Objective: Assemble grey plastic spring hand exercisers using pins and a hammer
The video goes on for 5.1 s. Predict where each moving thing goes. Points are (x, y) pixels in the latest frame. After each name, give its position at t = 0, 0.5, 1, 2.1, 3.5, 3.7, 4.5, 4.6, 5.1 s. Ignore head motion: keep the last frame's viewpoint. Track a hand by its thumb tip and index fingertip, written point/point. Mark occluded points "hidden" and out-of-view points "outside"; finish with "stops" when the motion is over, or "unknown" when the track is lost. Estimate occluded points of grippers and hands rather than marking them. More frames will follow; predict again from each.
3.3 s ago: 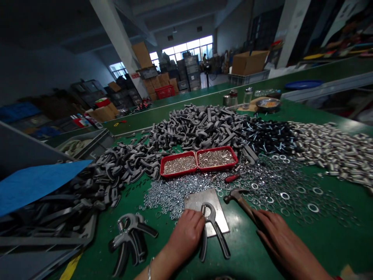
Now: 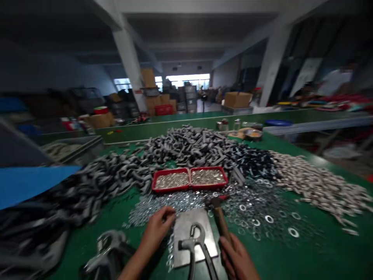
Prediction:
claw hammer with wooden handle: hidden (213, 226) (213, 226) (216, 217) hidden (226, 235) stops
assembled grey hand exerciser: (197, 245) (194, 246) (195, 245) (193, 245) (104, 254) (104, 255) (109, 253) stops
left hand: (177, 211)/(175, 209) (188, 222)/(189, 228) (187, 222)/(188, 228) (182, 240)/(184, 229) (85, 265)/(89, 258) (82, 262)/(85, 250) (155, 235)/(163, 231) (155, 237)/(164, 233) (156, 231)/(164, 226)

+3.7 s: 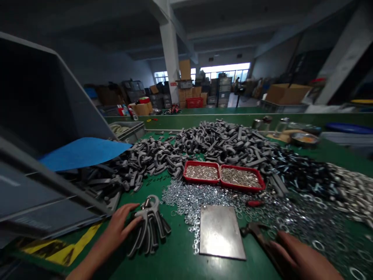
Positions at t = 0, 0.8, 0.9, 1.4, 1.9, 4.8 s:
left hand: (140, 215)/(141, 207) (189, 215)/(195, 215) (189, 217)/(196, 217) (190, 213)/(196, 211) (192, 244)/(198, 239) unknown
right hand: (273, 239)/(276, 243) (241, 199)/(237, 198) (241, 200)/(237, 198) (244, 192)/(241, 190) (248, 199)/(252, 196) unknown

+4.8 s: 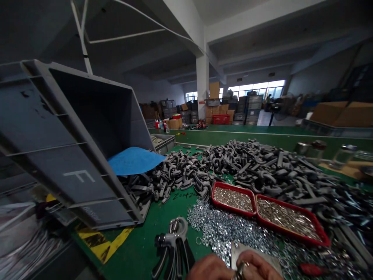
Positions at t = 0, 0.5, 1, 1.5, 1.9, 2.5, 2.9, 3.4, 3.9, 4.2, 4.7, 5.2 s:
steel coil spring: hidden hidden (270, 274) outside outside outside (232, 245) (244, 256) (240, 254) (240, 250) (254, 261) (246, 259)
grey hooked plastic handle: hidden hidden (191, 182) outside outside outside (239, 266) outside (253, 278) (251, 267) outside outside

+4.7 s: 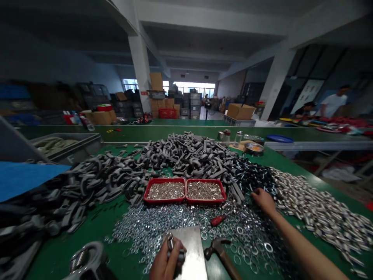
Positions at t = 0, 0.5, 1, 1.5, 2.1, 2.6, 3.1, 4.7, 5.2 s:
claw hammer with wooden handle: (227, 263) (227, 263) (227, 263) (227, 263) (227, 263) (227, 263) (227, 263) (227, 263) (227, 255)
steel coil spring: (171, 243) (164, 245) (165, 250) (167, 256) (161, 261) (162, 267) (175, 276) (191, 238) (190, 238)
grey hooked plastic handle: (178, 256) (172, 266) (173, 273) outside outside outside outside (179, 245) (180, 244)
black knob adjustment screw: (254, 192) (195, 255) (187, 272) (182, 268) outside outside hidden (184, 258) (184, 258)
left hand: (178, 239)/(181, 246) (169, 244)/(176, 253) (170, 252)/(176, 261) (170, 260)/(175, 262) (163, 267)/(168, 276) (162, 271)/(168, 279) (175, 275)/(180, 275) (201, 186)/(202, 186) (180, 230)/(178, 235)
right hand: (253, 191)/(255, 190) (200, 268)/(196, 259) outside/(183, 277) (185, 267)/(183, 277) outside outside (176, 279)/outside unknown

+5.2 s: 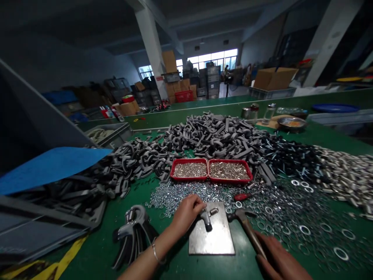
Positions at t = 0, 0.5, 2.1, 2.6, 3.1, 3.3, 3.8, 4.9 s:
claw hammer with wooden handle: (254, 232) (252, 224) (244, 220) stops
steel coil spring: (214, 212) (214, 211) hidden hidden (222, 213) (211, 222) (214, 229) (212, 216)
grey hooked plastic handle: (204, 215) (207, 220) hidden hidden (218, 239) (207, 251) (211, 254) (199, 222)
black knob adjustment screw: (209, 227) (209, 227) hidden hidden hidden hidden hidden (219, 236)
grey plastic handle with black grip: hidden hidden hidden (206, 148) (192, 232) (189, 245) (198, 245) (204, 234)
left hand: (203, 204)/(202, 208) (210, 210)/(207, 209) (207, 186)/(210, 179) (208, 152)/(209, 149) (192, 215)/(197, 211) (189, 226)/(200, 233) (200, 235)/(207, 230) (221, 175)/(217, 175)

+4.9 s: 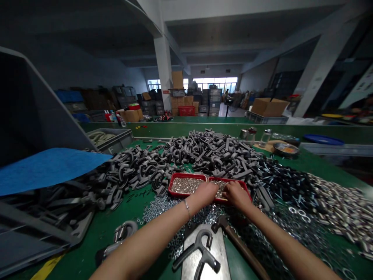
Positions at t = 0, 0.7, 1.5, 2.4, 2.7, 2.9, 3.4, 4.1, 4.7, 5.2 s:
claw hammer with wooden handle: (239, 244) (239, 244) hidden (232, 245) (227, 253) (244, 245) (248, 269) (242, 257) (235, 246) (235, 246)
steel coil spring: (209, 241) (209, 241) (208, 241) (207, 241) (209, 240) (209, 240) (205, 237) (199, 233) (199, 233) hidden
grey hooked plastic handle: (195, 247) (195, 247) (199, 247) (202, 249) (200, 250) (203, 250) (206, 250) (211, 253) (212, 254) (214, 274)
black knob adjustment screw: (216, 266) (216, 266) (216, 267) (217, 267) (216, 267) (217, 267) (195, 230) hidden hidden hidden
grey plastic handle with black grip: (202, 260) (202, 260) (198, 269) (202, 265) (201, 267) (202, 264) (197, 265) (197, 257) (197, 255) (197, 252)
red-handled screwdriver: (242, 222) (242, 222) (242, 222) (242, 222) (242, 222) (242, 222) (242, 222) (227, 216) (217, 220) (203, 219)
left hand: (221, 195)/(217, 194) (218, 185)/(219, 185) (195, 238)/(191, 245) (201, 274)/(203, 246) (198, 266)/(194, 231) (198, 266)/(198, 233) (197, 248)/(194, 226) (199, 263)/(198, 243) stops
right hand: (226, 192)/(226, 193) (228, 184)/(227, 186) (211, 233)/(211, 239) (233, 254)/(229, 252) (228, 260)/(227, 261) (243, 246)/(242, 249) (249, 248)/(249, 253) (221, 218)/(221, 222) (210, 224)/(212, 227) (199, 227)/(198, 229)

